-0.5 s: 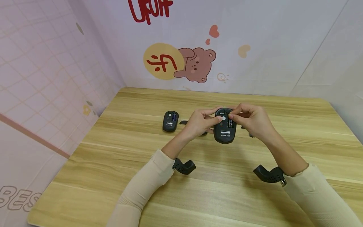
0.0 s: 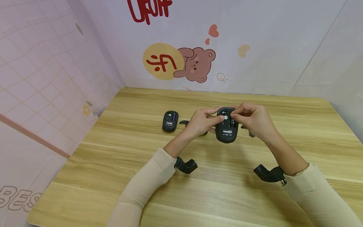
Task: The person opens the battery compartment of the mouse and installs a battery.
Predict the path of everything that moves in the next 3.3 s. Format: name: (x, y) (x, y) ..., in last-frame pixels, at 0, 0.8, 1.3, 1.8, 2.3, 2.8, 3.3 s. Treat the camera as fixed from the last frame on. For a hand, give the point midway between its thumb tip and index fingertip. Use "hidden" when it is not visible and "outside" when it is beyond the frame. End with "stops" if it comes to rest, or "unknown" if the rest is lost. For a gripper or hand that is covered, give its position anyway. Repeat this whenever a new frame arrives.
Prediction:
black wireless mouse: (226, 125) (234, 122) (236, 123) (236, 126) stops
left hand: (225, 112) (233, 110) (238, 112) (239, 116) (234, 119) (231, 125) (233, 123)
right hand: (232, 116) (252, 105) (264, 110) (264, 112) (261, 114) (259, 116) (258, 118)

